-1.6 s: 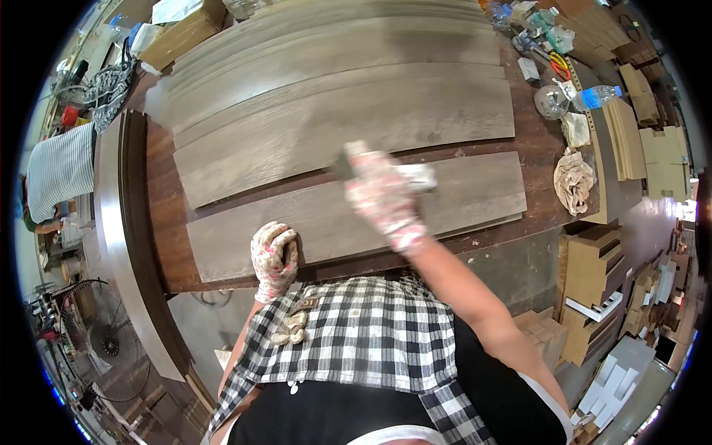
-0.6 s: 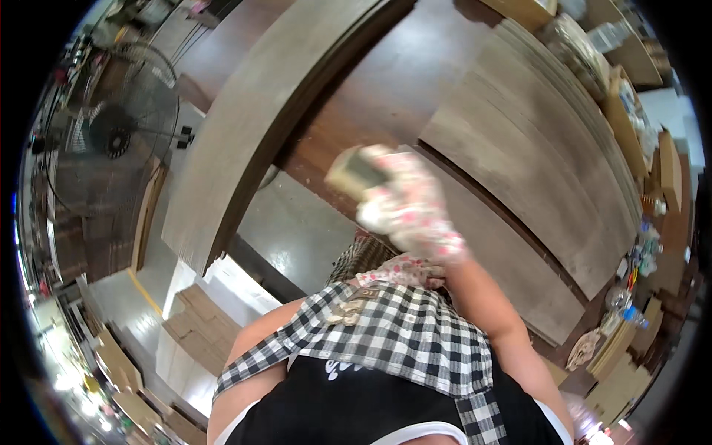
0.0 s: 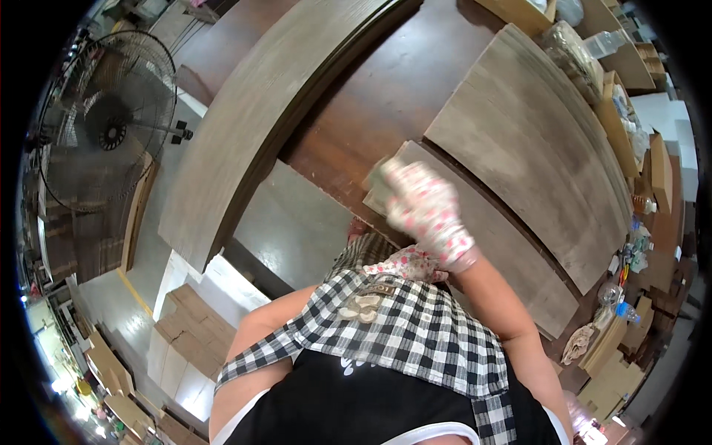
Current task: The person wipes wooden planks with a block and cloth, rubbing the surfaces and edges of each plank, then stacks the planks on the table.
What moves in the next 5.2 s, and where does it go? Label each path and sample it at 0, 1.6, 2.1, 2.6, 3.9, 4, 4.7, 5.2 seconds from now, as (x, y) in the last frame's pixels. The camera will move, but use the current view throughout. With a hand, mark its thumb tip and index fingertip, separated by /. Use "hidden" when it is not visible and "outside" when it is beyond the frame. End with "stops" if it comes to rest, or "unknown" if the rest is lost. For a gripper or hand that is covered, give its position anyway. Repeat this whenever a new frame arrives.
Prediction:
yellow and grey sanding block: (380, 182) (573, 308) (602, 221) outside (437, 195) (438, 195) (438, 191) (439, 187)
white cloth: hidden (556, 326) (541, 226) (418, 14) (430, 231) (432, 230) (436, 230) (440, 226)
grey-brown wooden plank: (498, 243) (454, 243) (392, 193) (243, 138) (231, 97) stops
left hand: (424, 280)/(436, 273) (337, 181)/(330, 164) (199, 178)/(191, 166) (161, 287)/(156, 283) (358, 180)/(354, 159) (370, 184)/(367, 163) stops
right hand: (394, 195)/(392, 168) (571, 319)/(571, 312) (595, 231)/(604, 211) outside (447, 209)/(450, 182) (449, 210)/(452, 183) (448, 204)/(449, 177) (446, 203)/(445, 177)

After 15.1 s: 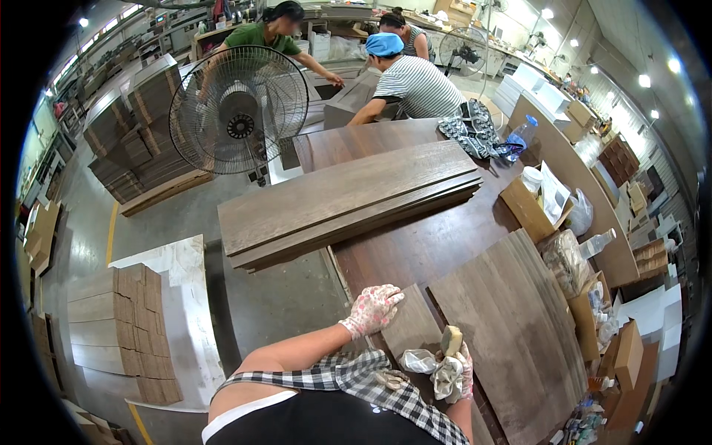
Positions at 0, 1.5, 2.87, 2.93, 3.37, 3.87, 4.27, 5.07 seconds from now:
yellow and grey sanding block: (452, 340) (430, 317) outside (495, 442) outside outside outside hidden
white cloth: (439, 373) (413, 342) outside outside outside outside outside outside
grey-brown wooden plank: (438, 375) (443, 402) (421, 403) (421, 403) (420, 407) (425, 397) (412, 401) (410, 397)
left hand: (394, 309)/(401, 296) (385, 325)/(396, 300) (369, 288)/(378, 268) (369, 285)/(377, 266) (364, 276)/(369, 258) (367, 270)/(373, 255) (362, 296)/(367, 280) (373, 254)/(375, 273)
right hand: (457, 352)/(457, 337) (426, 330)/(444, 315) outside outside outside outside outside outside

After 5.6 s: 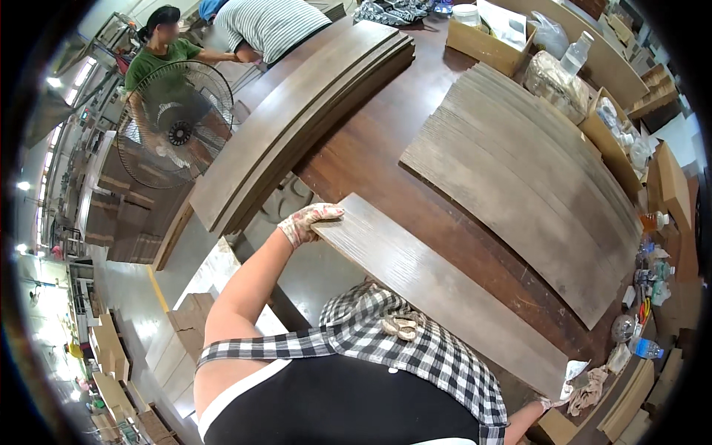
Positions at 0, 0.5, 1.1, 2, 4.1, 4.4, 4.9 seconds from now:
yellow and grey sanding block: hidden hidden hidden hidden outside (404, 102) (498, 232)
white cloth: (573, 376) hidden hidden hidden (354, 17) (415, 144) (477, 270)
grey-brown wooden plank: (451, 295) (444, 223) (405, 232) (440, 265) (246, 147) (275, 146) (285, 104)
left hand: (340, 209)/(346, 211) (275, 195)/(282, 177) (251, 250)/(253, 227) (299, 183)/(343, 186) (183, 255)/(181, 249) (181, 242)/(180, 235) (326, 132)/(326, 119)
right hand: (575, 383)/(581, 380) (636, 280)/(640, 270) (636, 193)/(637, 183) (592, 343)/(598, 335) outside (415, 110)/(416, 94) (505, 245)/(505, 230)

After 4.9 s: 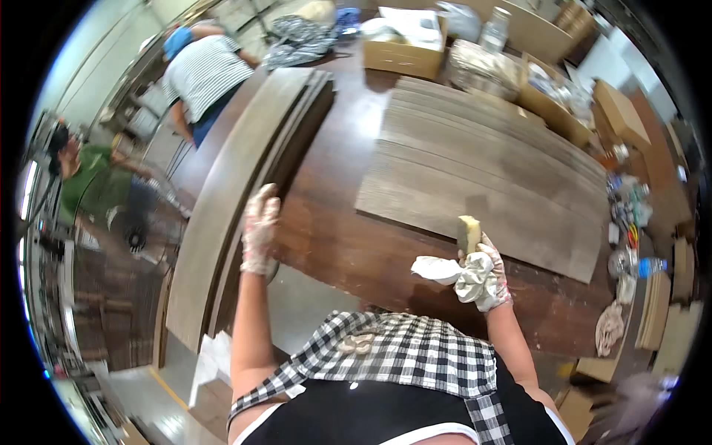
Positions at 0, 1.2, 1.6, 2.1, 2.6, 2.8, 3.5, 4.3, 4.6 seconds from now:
yellow and grey sanding block: (468, 235) (595, 304) (586, 326) (587, 300) (362, 209) (385, 221) (529, 261) (591, 294) (583, 282)
white cloth: (462, 276) (571, 332) (559, 356) (554, 330) (379, 239) (398, 252) (529, 294) (580, 323) (572, 312)
pair of grey-brown wooden planks: (478, 217) (462, 276) (461, 290) (442, 277) (464, 280) (465, 279) (459, 290) (441, 297) (444, 292)
left hand: (274, 201)/(269, 186) (274, 199)/(294, 194) (310, 233)/(313, 211) (325, 237)/(317, 216) (356, 248)/(336, 221) (357, 251)/(338, 225) (348, 248)/(334, 222) (305, 228)/(303, 217) (310, 213)/(311, 209)
right hand: (480, 244)/(474, 229) (592, 318)/(590, 300) (585, 335)/(582, 320) (599, 310)/(590, 289) (372, 220)/(370, 197) (389, 223)/(392, 206) (535, 274)/(532, 253) (592, 301)/(593, 298) (590, 291)/(586, 289)

